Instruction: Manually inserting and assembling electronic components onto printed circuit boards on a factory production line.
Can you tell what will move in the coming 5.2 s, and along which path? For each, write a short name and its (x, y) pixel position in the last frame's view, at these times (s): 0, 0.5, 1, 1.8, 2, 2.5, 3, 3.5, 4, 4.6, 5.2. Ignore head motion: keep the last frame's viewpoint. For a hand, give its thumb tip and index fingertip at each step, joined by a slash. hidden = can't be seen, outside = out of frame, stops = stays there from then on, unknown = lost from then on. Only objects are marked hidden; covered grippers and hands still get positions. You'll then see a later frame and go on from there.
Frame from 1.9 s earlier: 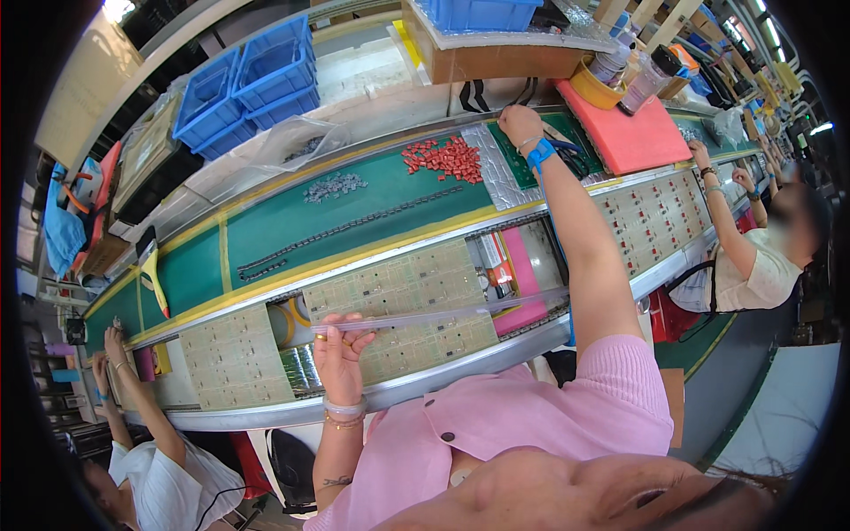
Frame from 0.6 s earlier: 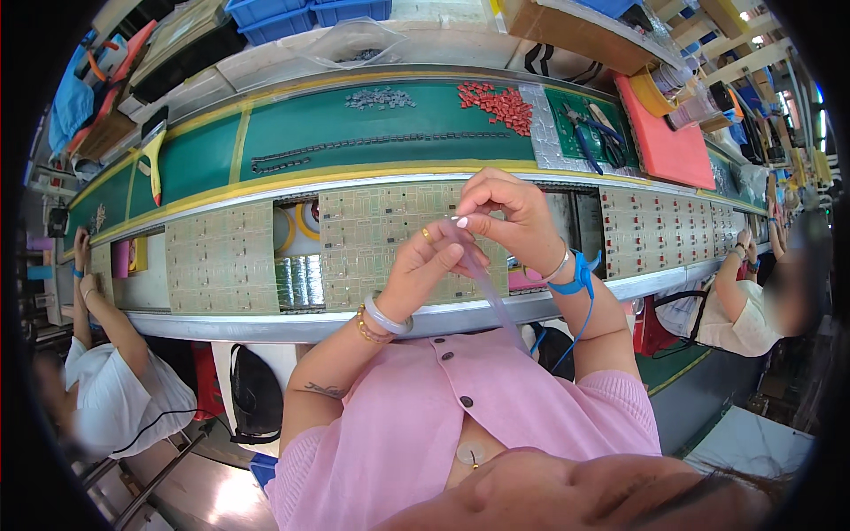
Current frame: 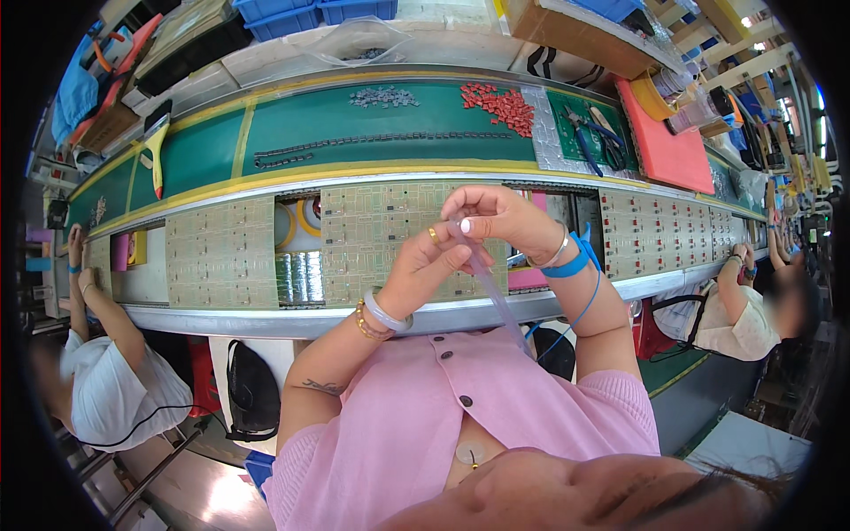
clear plastic chip tube: (490, 287) (491, 289) (485, 288) (482, 283) (483, 306) (429, 186) (422, 188) outside outside hidden hidden
clear plastic chip tube: hidden hidden hidden hidden hidden hidden hidden hidden hidden (359, 80) (400, 220)
left hand: (466, 250)/(479, 240) (473, 257)/(488, 252) (471, 256)/(485, 252) (455, 251)/(468, 238) (409, 230)/(419, 215) (304, 134)/(304, 132) (275, 134)/(268, 110) (309, 159)/(313, 136) (320, 173)/(324, 160) (336, 173)/(343, 163) (308, 196)/(315, 176)
right hand: (460, 227)/(449, 217) (476, 231)/(457, 232) (475, 235)/(458, 231) (448, 230)/(439, 229) (422, 223)/(406, 202) (552, 246)/(544, 244) (565, 248)/(553, 251) (732, 83)/(734, 61) outside (455, 86)/(454, 81) (512, 260)/(511, 223)

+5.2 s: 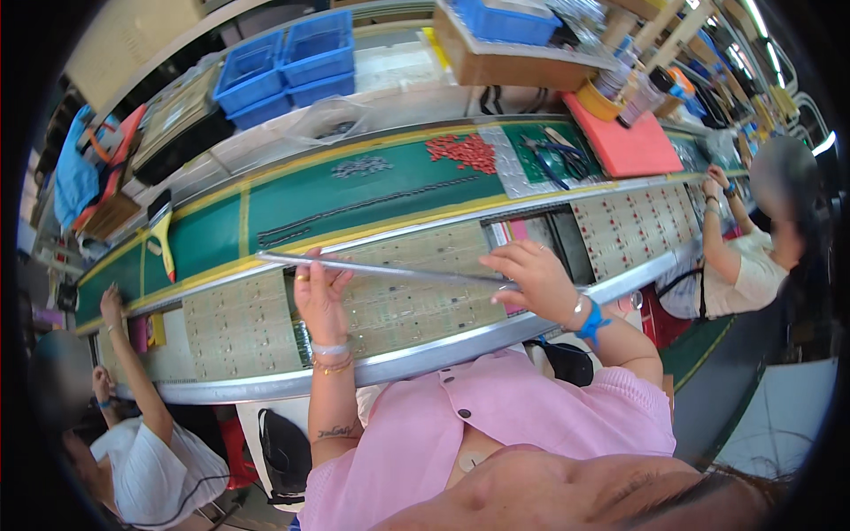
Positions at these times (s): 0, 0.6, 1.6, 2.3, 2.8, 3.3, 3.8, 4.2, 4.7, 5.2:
clear plastic chip tube: (396, 272) (440, 325) (460, 315) (442, 311) (393, 287) (458, 223) (466, 181) (472, 164) (525, 169) (598, 185)
blue-handled cutting pliers: (545, 155) (545, 151) (442, 255) (535, 148) stops
row of black IC chips: (396, 272) (438, 325) (459, 317) (434, 314) (392, 291) (459, 223) (457, 183) (408, 189) (389, 199) (384, 199)
left hand: (312, 265)/(314, 247) (397, 303)/(398, 285) (441, 299)/(436, 273) (358, 290)/(351, 269) (279, 285)/(272, 267) (355, 237)/(342, 223) (318, 240)/(312, 229) (318, 240)/(309, 230) (317, 243)/(307, 230) (313, 243)/(302, 228)
right hand: (502, 286)/(493, 253) (547, 165)/(554, 139) (468, 268)/(451, 231) (527, 158)/(540, 138) (520, 253)/(511, 216) (416, 231)/(403, 216) (389, 209)/(378, 203) (392, 201)/(379, 196) (464, 191)/(453, 184) (557, 188)/(547, 178)

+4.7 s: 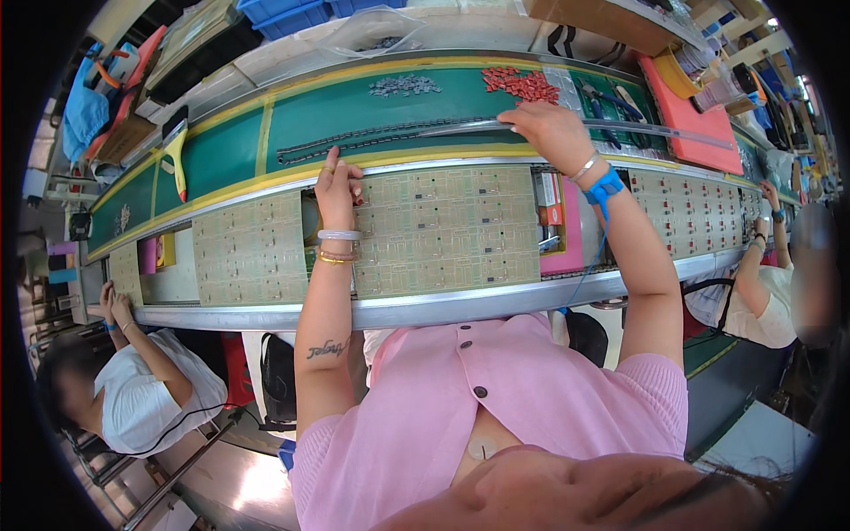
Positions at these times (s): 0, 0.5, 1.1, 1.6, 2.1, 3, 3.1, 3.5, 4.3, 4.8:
clear plastic chip tube: (591, 123) (661, 163) (629, 178) (524, 142) (595, 125) (681, 195) (662, 188) (532, 273) (485, 249) (508, 286)
left hand: (344, 163)/(335, 148) (339, 164)/(329, 145) (354, 169)/(360, 157) (336, 164)/(344, 155) (331, 166)/(338, 155) (366, 176)/(377, 168) (396, 184)/(406, 174) (440, 214)/(452, 192) (379, 236)/(388, 215) (406, 234)/(418, 206)
right hand: (519, 131)/(507, 120) (618, 153)/(609, 139) (603, 172)/(597, 156) (444, 152)/(431, 140) (520, 138)/(505, 128) (632, 174)/(628, 158) (618, 176)/(614, 160) (535, 269)/(527, 248) (560, 78)/(561, 78) (539, 170)/(536, 160)

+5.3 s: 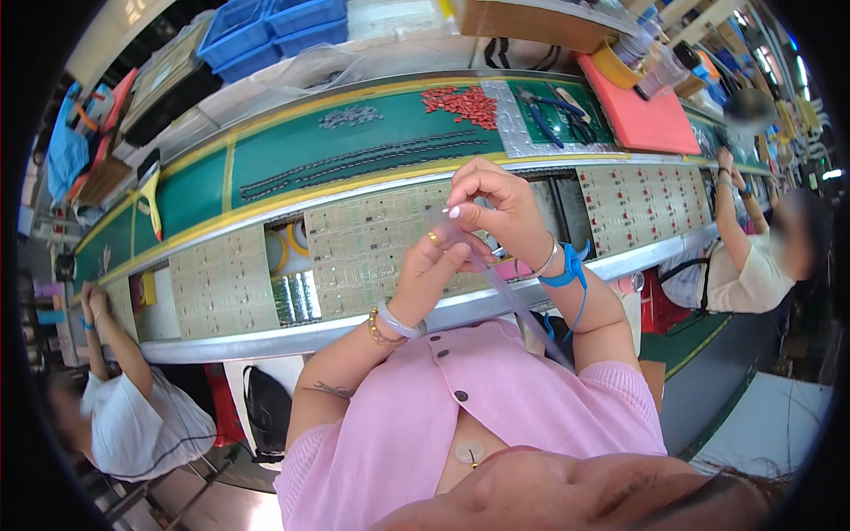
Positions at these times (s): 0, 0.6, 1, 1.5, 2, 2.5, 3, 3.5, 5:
clear plastic chip tube: (507, 292) (483, 283) (477, 278) (477, 279) (455, 274) outside outside hidden hidden
left hand: (462, 243)/(476, 227) (459, 246)/(470, 237) (460, 247)/(471, 237) (461, 249)/(474, 238) (383, 223)/(390, 205) (215, 186)/(219, 150) (301, 192)/(305, 179) (308, 195)/(312, 183) (315, 262)/(318, 252)
right hand: (453, 216)/(456, 208) (448, 211)/(449, 205) (443, 212)/(438, 211) (442, 208)/(430, 221) (442, 237)/(417, 200) (627, 61)/(634, 43) outside outside outside

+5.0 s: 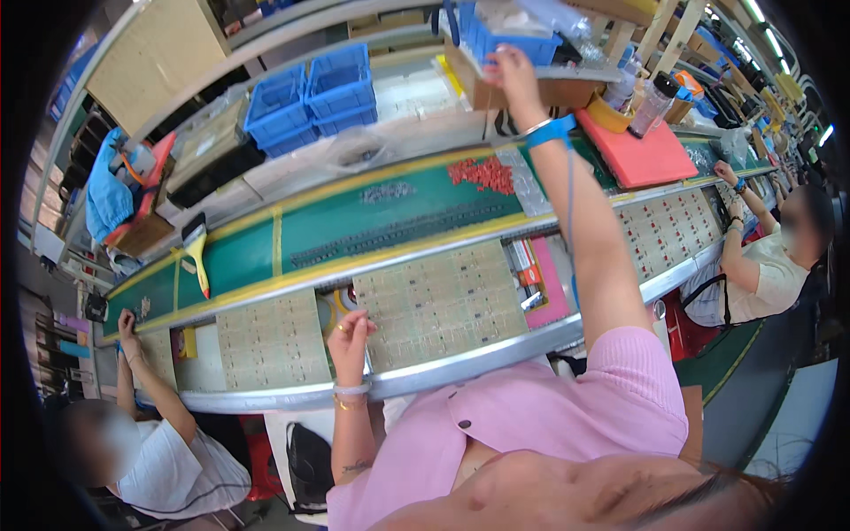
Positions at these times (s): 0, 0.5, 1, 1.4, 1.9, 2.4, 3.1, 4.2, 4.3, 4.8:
small black IC chip: hidden hidden (504, 212) (487, 258) (473, 297) (454, 318) (427, 331) (438, 325) stops
small black IC chip: hidden hidden hidden hidden (291, 263) (276, 266) (368, 335) (382, 332) stops
left hand: (363, 321)/(365, 313) (365, 318)/(365, 313) (328, 284)/(324, 280) (327, 262)/(323, 255) (288, 268)/(287, 259) (277, 275)/(275, 270) (368, 343)/(370, 335) (379, 343)/(380, 335) stops
right hand: (492, 54)/(489, 51) (511, 217)/(510, 209) (511, 216)/(510, 210) (497, 262)/(497, 255) (485, 299)/(482, 292) (467, 321)/(462, 313) (438, 335)/(434, 330) (496, 220)/(495, 214) stops

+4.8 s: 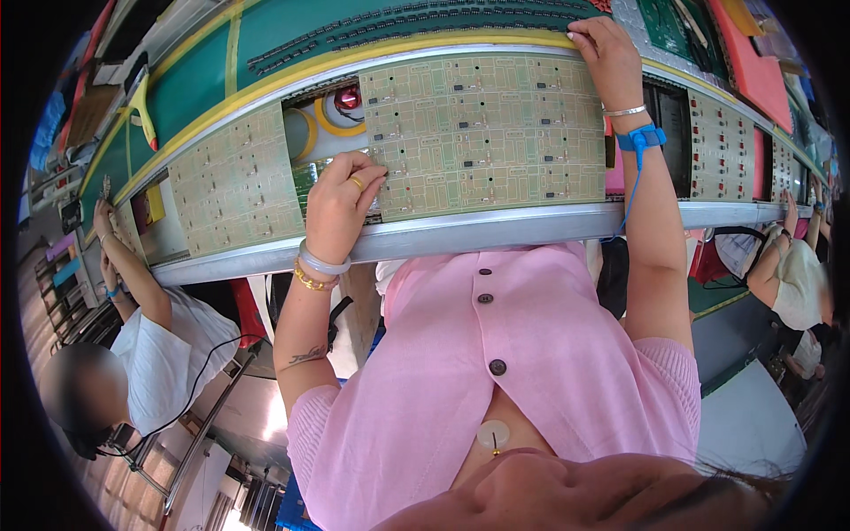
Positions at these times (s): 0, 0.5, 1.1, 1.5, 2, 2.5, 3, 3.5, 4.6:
small black IC chip: (568, 31) (560, 43) (548, 63) (511, 192) (475, 204) stops
small black IC chip: hidden hidden hidden (250, 69) (309, 142) (381, 207) (389, 211) stops
left hand: (382, 183)/(381, 172) (382, 184)/(381, 173) (264, 106)/(261, 98) (249, 72)/(243, 70) (300, 143)/(311, 128) (381, 216)/(382, 198) (389, 222)/(388, 210) (391, 219)/(393, 207) (383, 215)/(385, 193)

